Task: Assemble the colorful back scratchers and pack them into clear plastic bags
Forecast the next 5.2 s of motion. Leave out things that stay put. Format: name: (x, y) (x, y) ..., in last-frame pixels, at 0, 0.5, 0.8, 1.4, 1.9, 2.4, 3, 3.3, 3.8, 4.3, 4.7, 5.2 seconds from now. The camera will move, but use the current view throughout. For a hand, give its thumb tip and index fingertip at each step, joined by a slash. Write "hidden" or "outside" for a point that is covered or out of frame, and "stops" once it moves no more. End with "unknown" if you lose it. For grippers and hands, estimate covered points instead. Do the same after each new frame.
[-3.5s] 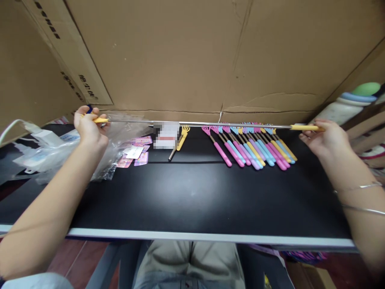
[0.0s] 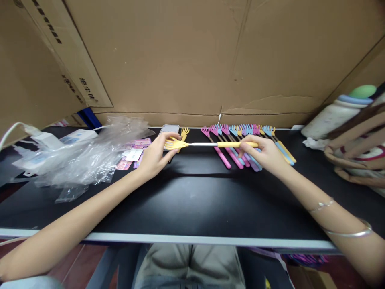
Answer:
yellow telescopic back scratcher: (209, 144) (208, 151) (211, 158) (213, 166) (214, 142) (212, 121) (213, 121) (211, 123) (211, 138) (212, 154) (212, 163) (213, 153)
left hand: (179, 148)/(179, 138) (181, 153)/(181, 147) (188, 161)/(187, 154) (194, 167)/(191, 166) (171, 141)/(167, 143) (129, 119)/(130, 121) (127, 118)/(127, 119) (133, 122)/(131, 122) (154, 136)/(152, 138) (183, 154)/(178, 158) (195, 162)/(188, 165) (185, 152)/(177, 154)
right hand: (239, 144)/(240, 151) (233, 152)/(233, 152) (226, 162)/(227, 161) (220, 168)/(221, 165) (245, 145)/(245, 142) (284, 126)/(286, 122) (288, 125)/(290, 123) (279, 126)/(280, 124) (256, 140)/(255, 138) (228, 157)/(228, 157) (217, 163)/(219, 164) (225, 155)/(230, 155)

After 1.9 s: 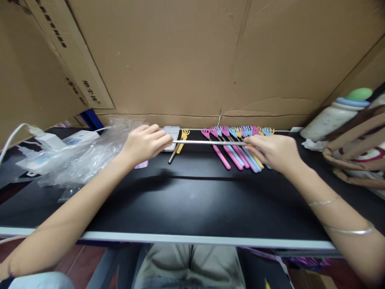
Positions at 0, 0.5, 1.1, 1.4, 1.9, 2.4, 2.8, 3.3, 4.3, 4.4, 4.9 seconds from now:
yellow telescopic back scratcher: (214, 143) (212, 123) (213, 123) (211, 124) (211, 140) (212, 155) (212, 164) (213, 154) (213, 126) stops
left hand: (172, 143)/(168, 144) (131, 121)/(132, 123) (129, 120)/(129, 121) (135, 123)/(132, 123) (155, 137)/(153, 139) (183, 155)/(178, 159) (195, 163)/(189, 166) (186, 153)/(178, 155) (136, 123)/(130, 127) (138, 125)/(133, 127) (141, 126)/(137, 127)
right hand: (244, 146)/(244, 144) (282, 128)/(285, 125) (286, 127)/(288, 125) (278, 128)/(279, 126) (255, 142)/(255, 139) (227, 158)/(228, 158) (217, 164)/(219, 165) (225, 156)/(230, 156) (283, 129)/(284, 127) (282, 130)/(282, 127) (278, 129)/(277, 127)

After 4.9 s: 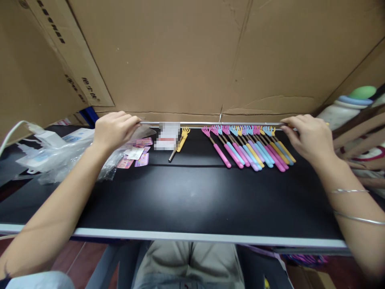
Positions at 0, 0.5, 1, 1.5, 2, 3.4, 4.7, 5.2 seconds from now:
yellow telescopic back scratcher: (214, 124) (213, 135) (214, 152) (213, 164) (212, 162) (212, 123) (211, 150) (213, 162)
left hand: (141, 124)/(137, 124) (157, 133)/(154, 134) (182, 150)/(176, 152) (198, 164)/(190, 165) (193, 159)/(195, 158) (129, 118)/(129, 121) (180, 148)/(173, 149) (198, 161)/(190, 162)
right hand: (280, 127)/(279, 125) (258, 138)/(257, 136) (236, 151)/(236, 151) (217, 166)/(220, 167) (218, 164)/(213, 159) (282, 128)/(284, 126) (234, 152)/(238, 154) (216, 163)/(222, 163)

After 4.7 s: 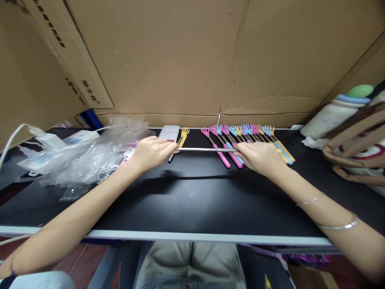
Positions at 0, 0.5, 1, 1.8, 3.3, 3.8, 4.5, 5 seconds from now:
yellow telescopic back scratcher: (211, 150) (212, 162) (216, 153) (212, 122) (210, 127) stops
left hand: (179, 149)/(172, 150) (197, 161)/(190, 162) (191, 152)/(182, 152) (133, 120)/(128, 126) (137, 125)/(135, 125) (139, 127)/(136, 127) (141, 130)/(138, 129) (138, 126)/(135, 126)
right hand: (233, 152)/(238, 154) (215, 163)/(221, 163) (227, 155)/(238, 152) (282, 126)/(288, 123) (272, 133)/(274, 131) (274, 132)/(275, 130) stops

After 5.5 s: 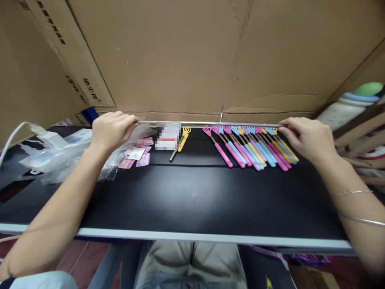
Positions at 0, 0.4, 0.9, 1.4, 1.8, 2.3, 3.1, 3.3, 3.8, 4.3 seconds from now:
yellow telescopic back scratcher: (212, 124) (213, 126) (213, 126) (212, 120) (214, 128) (214, 151) (215, 166) (214, 163) (215, 135) (215, 124)
left hand: (137, 122)/(136, 123) (142, 126)/(139, 126) (142, 125)/(137, 128) (133, 119)/(130, 122) (153, 130)/(147, 131) (182, 152)/(173, 152) (202, 167)/(194, 165) (198, 163)/(194, 160) (162, 134)/(154, 136) (139, 121)/(130, 125)
right hand: (279, 127)/(278, 127) (279, 129)/(278, 128) (279, 127)/(279, 127) (284, 124)/(283, 125) (269, 131)/(270, 131) (236, 153)/(241, 155) (219, 167)/(225, 167) (220, 164)/(225, 162) (255, 138)/(267, 140) (282, 128)/(291, 130)

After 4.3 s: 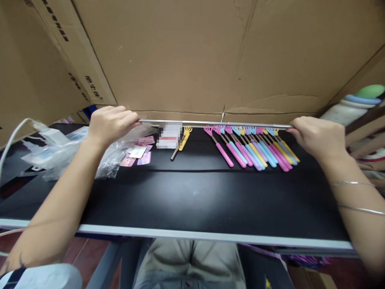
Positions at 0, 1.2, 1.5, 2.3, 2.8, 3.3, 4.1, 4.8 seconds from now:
yellow telescopic back scratcher: (217, 124) (211, 123) (211, 127) (214, 155) (214, 152) (211, 151) (205, 163) (216, 150)
left hand: (141, 120)/(132, 123) (136, 120)/(133, 118) (138, 123)/(137, 122) (194, 154)/(192, 153) (192, 152)/(190, 148) (183, 152)/(179, 145) (179, 163)/(177, 159) (179, 150)/(184, 135)
right hand: (284, 129)/(292, 131) (284, 132)/(283, 127) (280, 133)/(279, 129) (228, 159)/(225, 157) (230, 157)/(229, 153) (234, 154)/(234, 153) (230, 170)/(230, 168) (233, 162)/(223, 153)

